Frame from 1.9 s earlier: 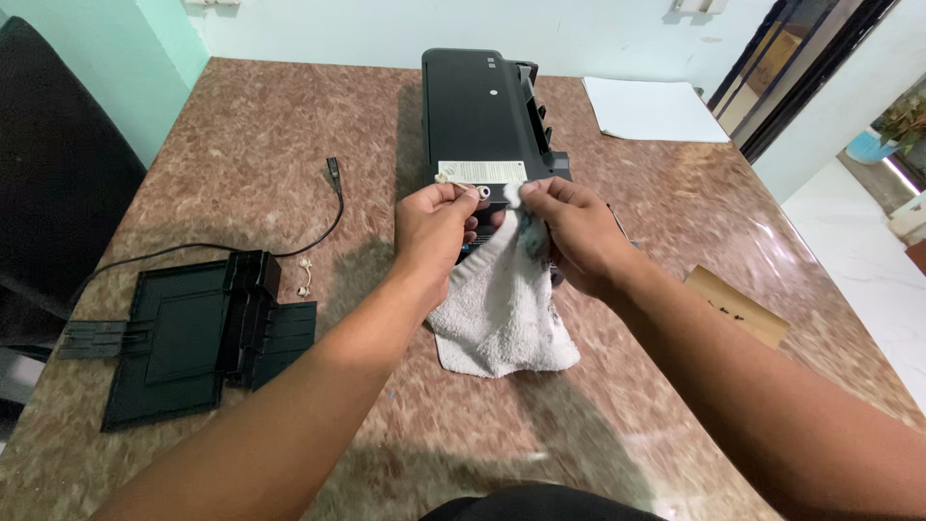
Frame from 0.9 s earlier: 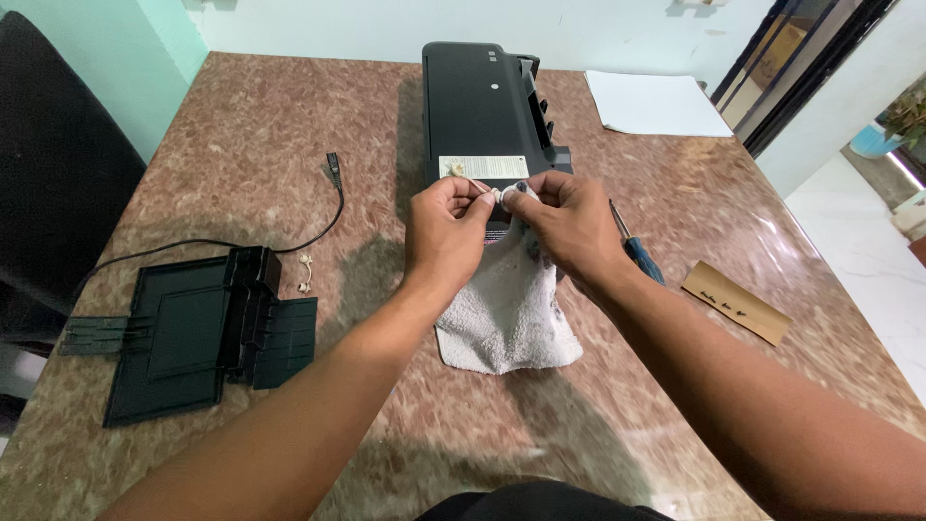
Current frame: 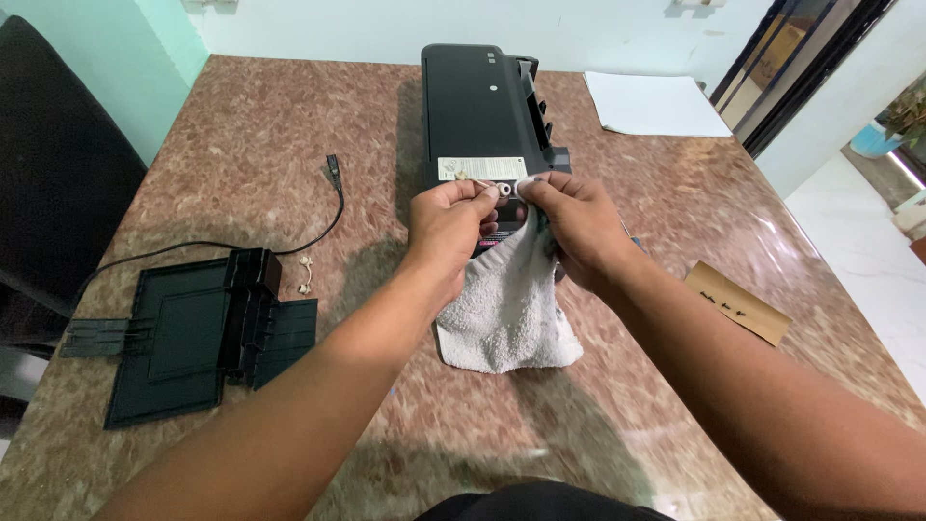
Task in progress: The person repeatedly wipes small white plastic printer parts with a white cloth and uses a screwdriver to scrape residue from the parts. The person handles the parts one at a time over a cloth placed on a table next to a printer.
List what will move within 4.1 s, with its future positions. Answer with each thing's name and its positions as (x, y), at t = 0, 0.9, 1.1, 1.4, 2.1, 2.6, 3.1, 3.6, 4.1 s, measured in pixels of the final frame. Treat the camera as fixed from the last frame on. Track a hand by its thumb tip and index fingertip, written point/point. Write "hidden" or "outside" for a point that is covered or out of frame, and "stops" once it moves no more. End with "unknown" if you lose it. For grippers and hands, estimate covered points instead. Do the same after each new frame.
small white plastic ink plug: (483, 184) (482, 187) (475, 185) (476, 178) (467, 184) (478, 187) (488, 205) (487, 201) (494, 193)
left hand: (495, 191)/(498, 195) (495, 195)/(500, 201) (485, 192)/(490, 198) (490, 191)/(493, 196) (473, 191)/(479, 194) (487, 190)/(487, 202) (472, 190)/(473, 200) (476, 190)/(473, 179) (498, 200)/(496, 190)
right hand: (526, 184)/(516, 190) (511, 180)/(498, 189) (524, 177)/(512, 179) (497, 190)/(494, 201) (533, 178)/(509, 187) (503, 192)/(493, 202) (497, 212)/(492, 199) (515, 212)/(505, 212) (529, 190)/(526, 188)

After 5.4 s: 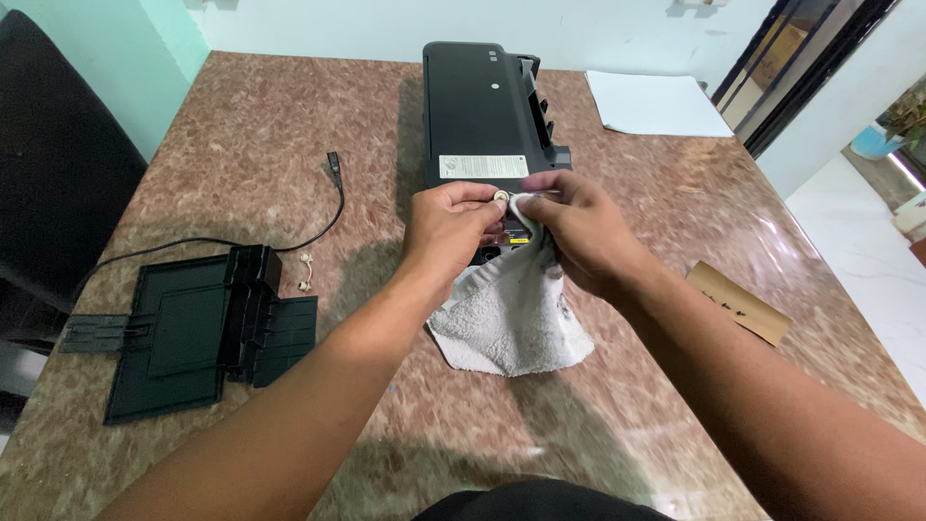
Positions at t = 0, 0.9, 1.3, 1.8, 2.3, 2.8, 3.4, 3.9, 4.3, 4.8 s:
small white plastic ink plug: (501, 200) (509, 204) (510, 202) (511, 208) (515, 206) (510, 207) (507, 208) (497, 216) (501, 229) (500, 216)
right hand: (526, 199)/(521, 190) (519, 203)/(524, 209) (527, 189)/(516, 190) (527, 186)/(520, 186) (524, 192)/(520, 197) (526, 188)/(518, 185) (538, 179)/(523, 171) (515, 198)/(513, 203) (520, 206)/(520, 206) (523, 186)/(513, 182)

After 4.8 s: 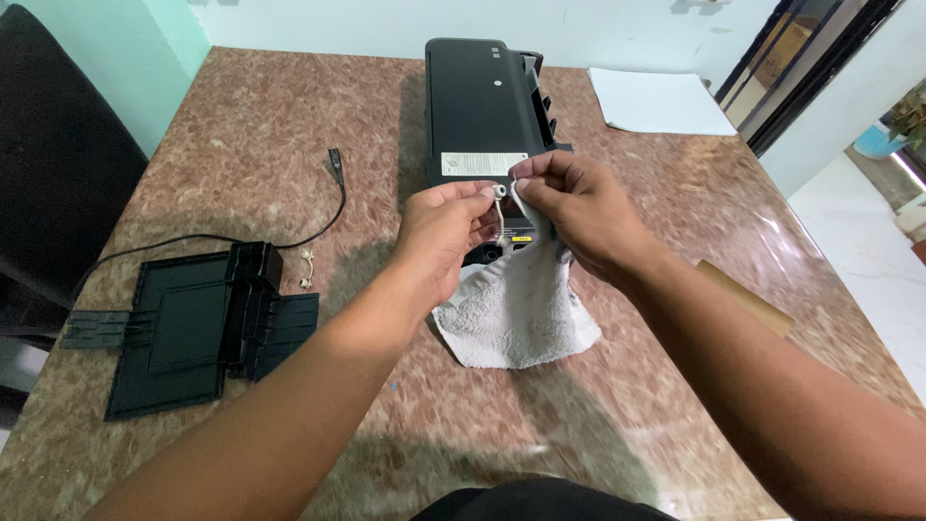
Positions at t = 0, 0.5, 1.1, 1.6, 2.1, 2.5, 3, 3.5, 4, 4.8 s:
small white plastic ink plug: (501, 213) (499, 224) (487, 182) (489, 184) (491, 186) (485, 188) (475, 193) (477, 195) (474, 199) (370, 261)
left hand: (487, 192)/(499, 190) (500, 202)/(503, 204) (464, 159)/(467, 155) (482, 186)/(477, 171) (486, 187)/(475, 171) (494, 196)/(481, 183) (489, 194)/(474, 179) (497, 196)/(480, 174) (493, 202)/(479, 181) (376, 264)/(367, 243)
right hand: (525, 183)/(514, 178) (522, 202)/(522, 207) (499, 207)/(485, 207) (506, 209)/(503, 210) (509, 211)/(509, 211) (509, 205)/(512, 200) (514, 197)/(526, 191) (515, 205)/(515, 200) (517, 203)/(515, 207) (554, 216)/(549, 219)

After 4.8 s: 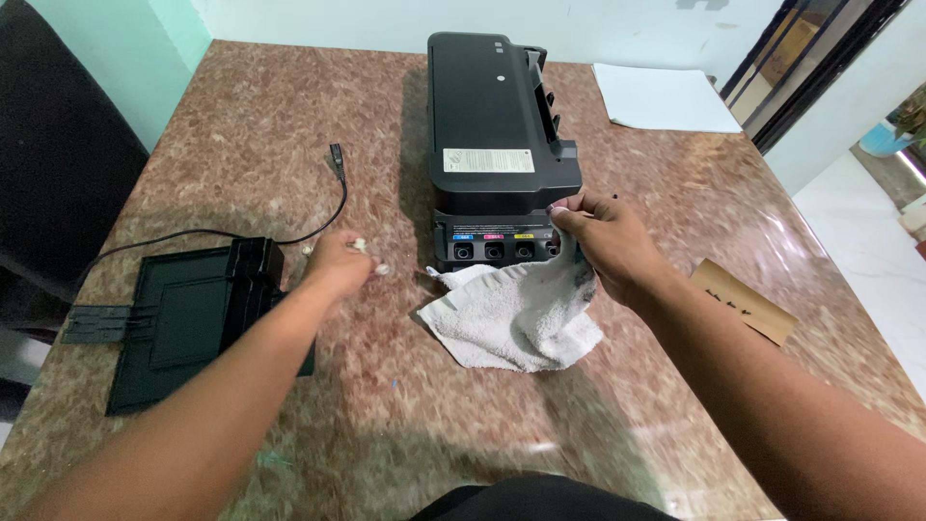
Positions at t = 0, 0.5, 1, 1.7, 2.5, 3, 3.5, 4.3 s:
small white plastic ink plug: (369, 258) (336, 231) (339, 225) (335, 234) stops
small white plastic ink plug: (307, 252) (307, 252) (307, 252) (320, 238) (336, 222) (464, 208) (499, 213) (506, 223)
left hand: (376, 261)/(367, 239) (335, 235)/(326, 221) (332, 234)/(325, 209) (330, 255)/(304, 247) (339, 204)/(338, 212) (455, 194)/(461, 203) (495, 188)/(497, 188) (513, 200)/(512, 200)
right hand: (556, 213)/(551, 215) (531, 223)/(527, 229) (530, 225)/(528, 228) (536, 229)/(528, 237) (541, 232)/(531, 236) (501, 205)/(495, 193) (514, 205)/(505, 206) (532, 193)/(531, 215)

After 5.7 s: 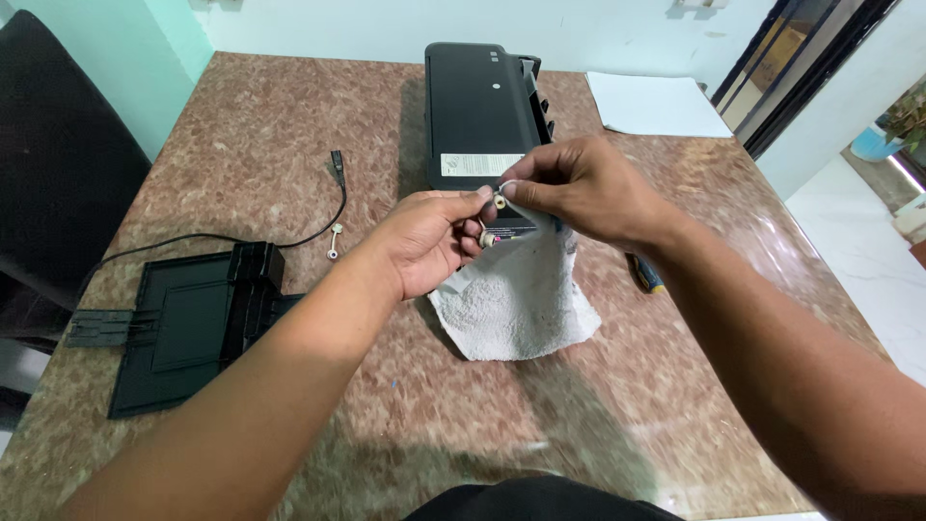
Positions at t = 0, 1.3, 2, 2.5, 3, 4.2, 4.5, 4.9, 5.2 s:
small white plastic ink plug: (488, 220) (490, 222) (487, 210) (494, 214) (490, 202) stops
left hand: (485, 193)/(487, 207) (486, 204)/(490, 207) (483, 190)/(487, 198) (489, 194)/(495, 201) (483, 183)/(491, 191) (489, 177)/(495, 180) (497, 188)/(498, 190) (492, 186)/(492, 186) (487, 182)/(490, 181)
right hand: (514, 194)/(506, 195) (508, 203)/(504, 202) (508, 182)/(502, 188) (511, 177)/(492, 189) (509, 183)/(501, 187) (525, 170)/(508, 175) (517, 183)/(512, 195) (523, 171)/(507, 178) (510, 173)/(500, 171)

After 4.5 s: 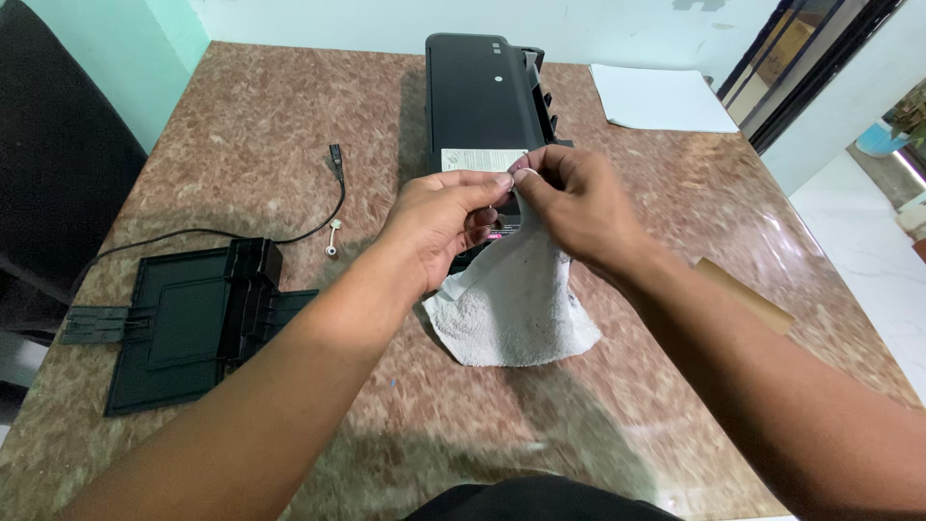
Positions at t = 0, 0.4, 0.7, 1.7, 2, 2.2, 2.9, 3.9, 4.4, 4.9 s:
white terry cloth: (514, 295) (513, 294) (510, 295) (511, 293) (512, 293) (512, 292) (509, 294) (540, 344) stops
small white plastic ink plug: (498, 200) (494, 202) (496, 197) (495, 200) (503, 192) (499, 188) (486, 194) (462, 205) (454, 200) (438, 179)
blue-handled screwdriver: hidden hidden hidden hidden hidden hidden hidden (635, 239) (650, 230) (611, 126)
left hand: (502, 182)/(503, 184) (497, 180)/(497, 180) (492, 175)/(495, 175) (486, 182)/(487, 182) (491, 187)/(493, 183) (484, 180)/(491, 176) (475, 169)/(480, 173) (449, 177)/(447, 178) (440, 175)/(445, 170) (426, 157)/(431, 145)
right hand: (523, 177)/(518, 190) (529, 165)/(512, 172) (516, 167)/(506, 164) (523, 175)/(507, 173) (520, 179)/(511, 190) (527, 167)/(512, 173) (532, 176)/(522, 172) (629, 265)/(637, 270) (645, 230)/(655, 257) (690, 96)/(674, 132)

